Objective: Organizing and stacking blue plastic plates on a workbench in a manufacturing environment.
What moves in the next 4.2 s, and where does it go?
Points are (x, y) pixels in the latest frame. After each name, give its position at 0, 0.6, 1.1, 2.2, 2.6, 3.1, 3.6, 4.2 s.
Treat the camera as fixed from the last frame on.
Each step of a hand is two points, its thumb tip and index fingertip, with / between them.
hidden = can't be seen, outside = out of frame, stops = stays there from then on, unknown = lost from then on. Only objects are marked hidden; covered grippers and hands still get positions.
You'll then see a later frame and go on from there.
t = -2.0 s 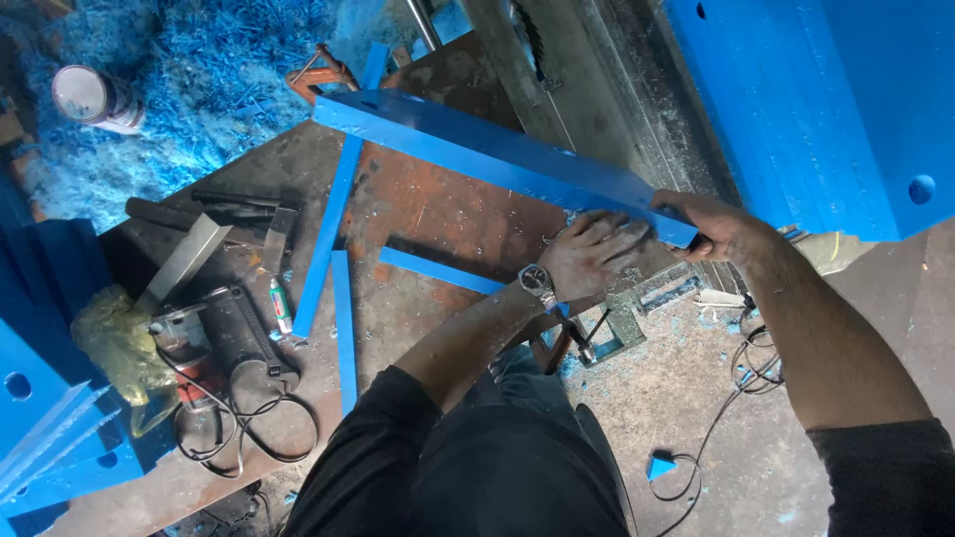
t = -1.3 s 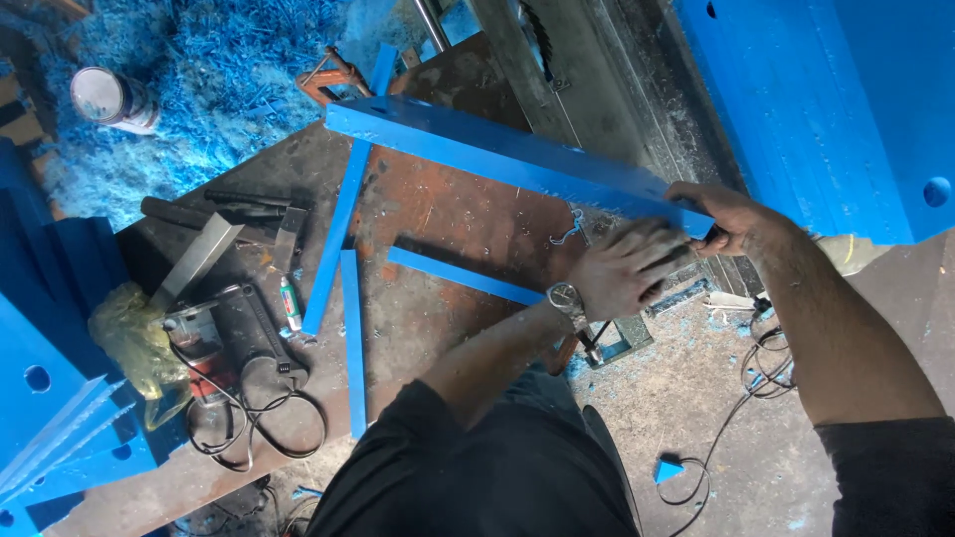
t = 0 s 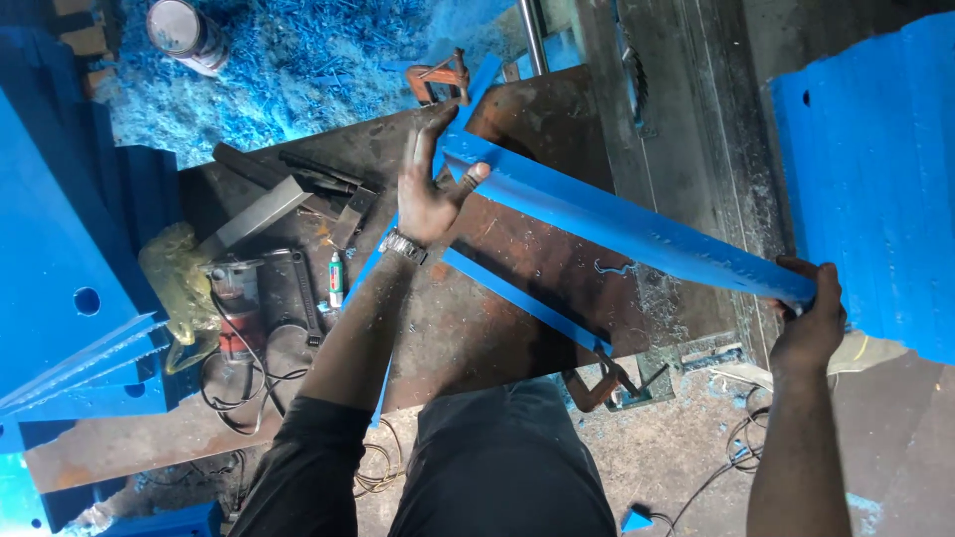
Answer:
blue plastic plate with four holes: (619, 227) (628, 219) (636, 218) (614, 218) (624, 220) (606, 209) (597, 214) (597, 218)
left hand: (495, 167)/(456, 107) (478, 146)/(458, 124) (560, 164)/(452, 128) (506, 161)/(425, 120) (458, 134)/(447, 123) (502, 152)/(415, 125) (492, 152)/(416, 127) (473, 153)/(404, 140)
right hand: (832, 270)/(790, 262) (842, 272)/(802, 268) (852, 273)/(811, 265) (813, 264)/(785, 259) (821, 274)/(792, 261) (757, 260)/(767, 248) (622, 321)/(616, 297) (743, 348)/(709, 358)

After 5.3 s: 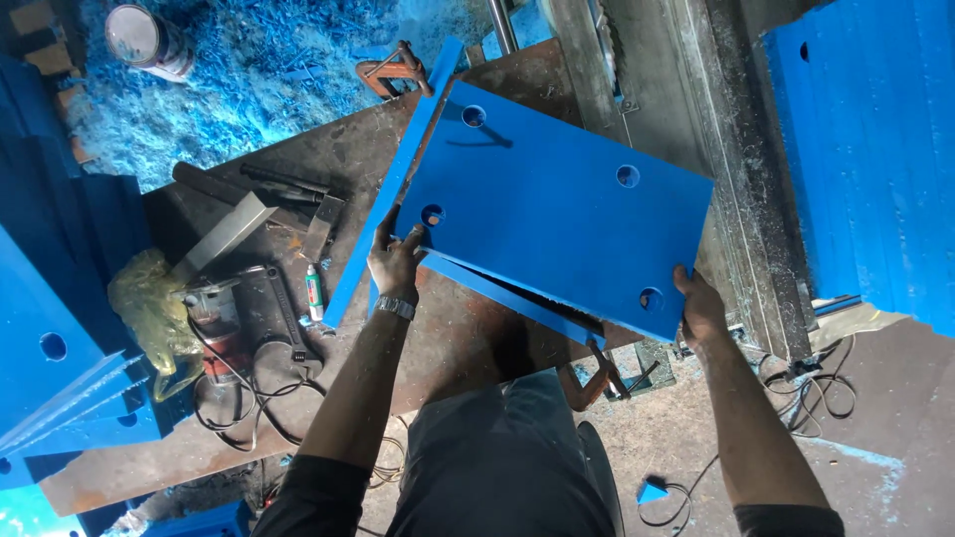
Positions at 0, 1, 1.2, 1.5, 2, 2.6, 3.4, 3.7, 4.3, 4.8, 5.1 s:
left hand: (422, 223)/(395, 208) (435, 228)/(413, 228) (436, 230)/(409, 234) (441, 229)/(411, 232) (436, 226)/(407, 229) (436, 227)/(407, 226) (431, 227)/(401, 228) (423, 224)/(397, 227) (422, 218)/(396, 214) (429, 220)/(403, 217) (437, 216)/(407, 208)
right hand: (677, 266)/(677, 266) (659, 285)/(681, 297) (654, 294)/(674, 314) (650, 293)/(675, 313) (646, 287)/(676, 307) (656, 290)/(679, 293) (665, 291)/(678, 289) (648, 300)/(663, 302) (640, 304)/(655, 309) (647, 302)/(660, 309) (654, 301)/(670, 308)

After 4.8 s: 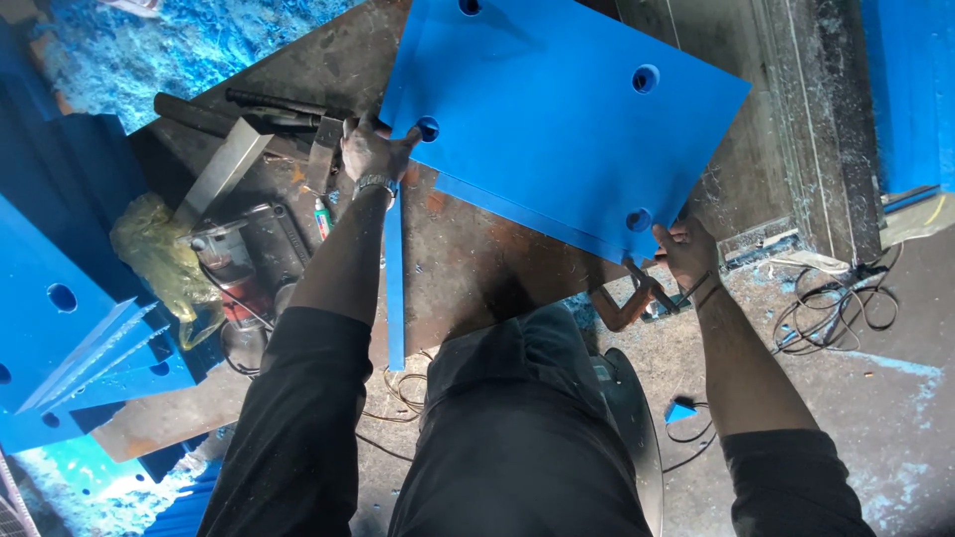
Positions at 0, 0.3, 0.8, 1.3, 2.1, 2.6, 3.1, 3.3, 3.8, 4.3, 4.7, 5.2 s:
blue plastic plate with four holes: (557, 106) (562, 102) (580, 97) (599, 97) (589, 96) (593, 101) (569, 104) (574, 98) (568, 103) (556, 89) stops
left hand: (416, 135)/(387, 133) (425, 131)/(391, 123) (439, 126)/(408, 113) (453, 121)/(412, 110) (446, 122)/(412, 111) (451, 126)/(408, 113) (448, 154)/(440, 130) (448, 167)/(439, 134) (457, 196)/(438, 135) (453, 196)/(421, 128) (453, 194)/(418, 124) (445, 183)/(420, 119)
right hand: (655, 222)/(669, 230) (662, 220)/(679, 228) (686, 226)/(701, 232) (718, 238)/(726, 237) (707, 223)/(712, 228) (707, 230)/(713, 232) (679, 234)/(691, 245) (683, 230)/(696, 230) (663, 240)/(665, 239) (660, 245)/(666, 227) (642, 241)/(666, 205) (638, 209)/(659, 202)

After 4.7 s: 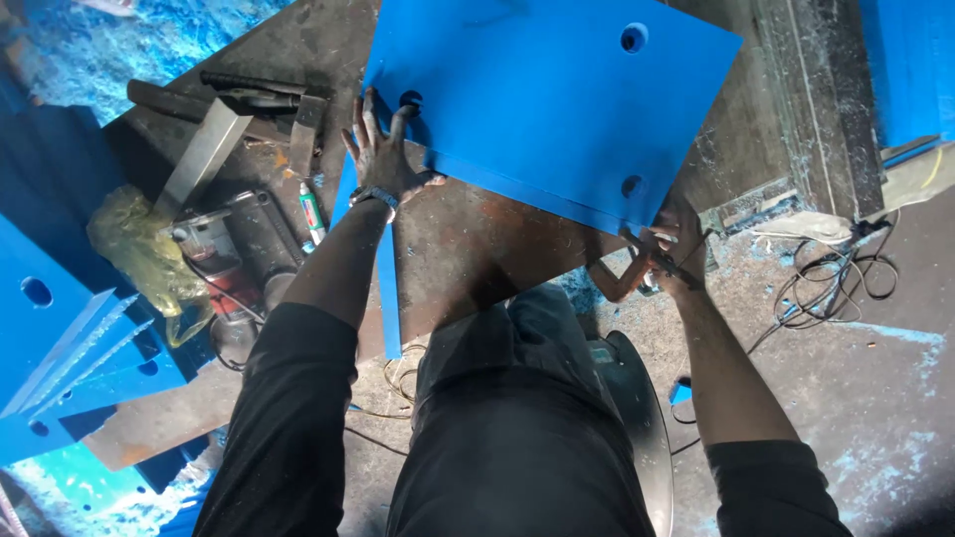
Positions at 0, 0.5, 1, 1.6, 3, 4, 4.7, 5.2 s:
blue plastic plate with four holes: (548, 72) (553, 66) (560, 66) (550, 77) (544, 75) (535, 70) (555, 85) outside
left hand: (446, 182)/(410, 108) (437, 170)/(411, 102) (437, 168)/(412, 95) (432, 180)/(406, 98) (427, 178)/(400, 100) (421, 168)/(391, 91) (412, 190)/(394, 112) (727, 177)/(732, 144)
right hand: (641, 233)/(667, 196) (638, 200)/(660, 192) (629, 225)/(642, 203) (631, 225)/(653, 220) (616, 203)/(646, 217) (611, 227)/(638, 214) (598, 248)/(608, 210) (722, 297)/(735, 283)

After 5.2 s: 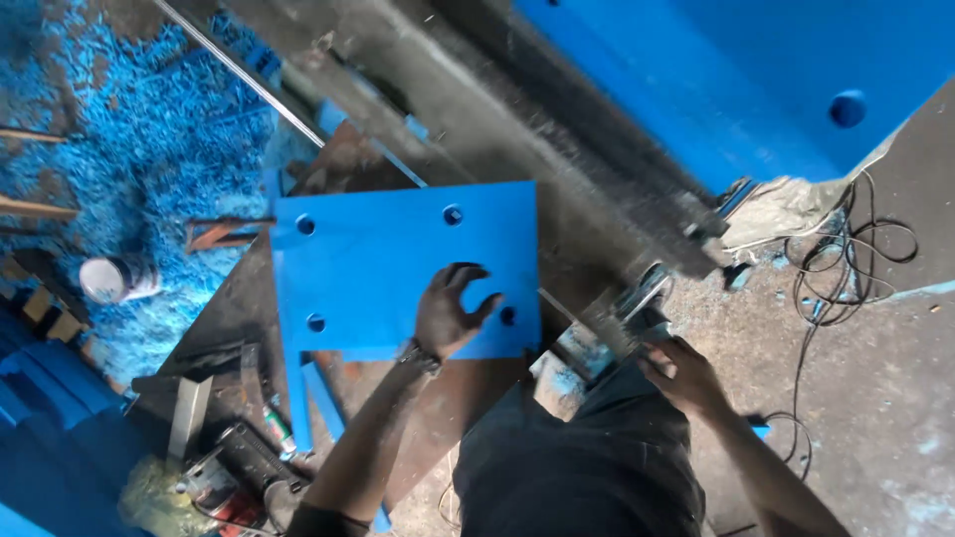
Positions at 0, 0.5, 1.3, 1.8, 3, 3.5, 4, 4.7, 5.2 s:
blue plastic plate with four holes: (410, 268) (410, 268) (410, 268) (410, 268) (410, 268) (410, 268) (410, 268) (410, 268) (166, 273)
left hand: (501, 302)/(488, 277) (921, 43)/(941, 2) outside outside outside outside (774, 157)/(760, 119) (278, 335)/(267, 331) (213, 341)/(170, 310)
right hand: (636, 370)/(644, 349) (759, 210)/(770, 208) outside outside outside unknown

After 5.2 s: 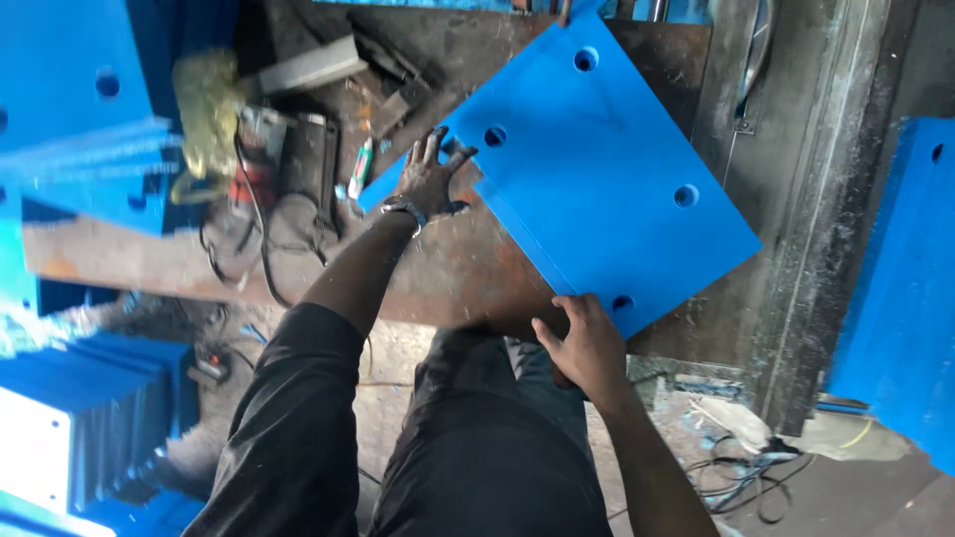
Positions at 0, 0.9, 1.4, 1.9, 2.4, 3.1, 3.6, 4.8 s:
left hand: (463, 205)/(475, 148) (475, 201)/(488, 139) (475, 196)/(490, 137) (466, 196)/(485, 140) (475, 205)/(492, 137) (479, 198)/(485, 137) (476, 196)/(494, 137) (474, 199)/(476, 145)
right hand: (535, 327)/(554, 302) (568, 302)/(608, 280) (561, 304)/(602, 279) (563, 312)/(600, 286) (566, 300)/(605, 280) (563, 291)/(606, 284) (558, 297)/(603, 283) (567, 300)/(599, 280)

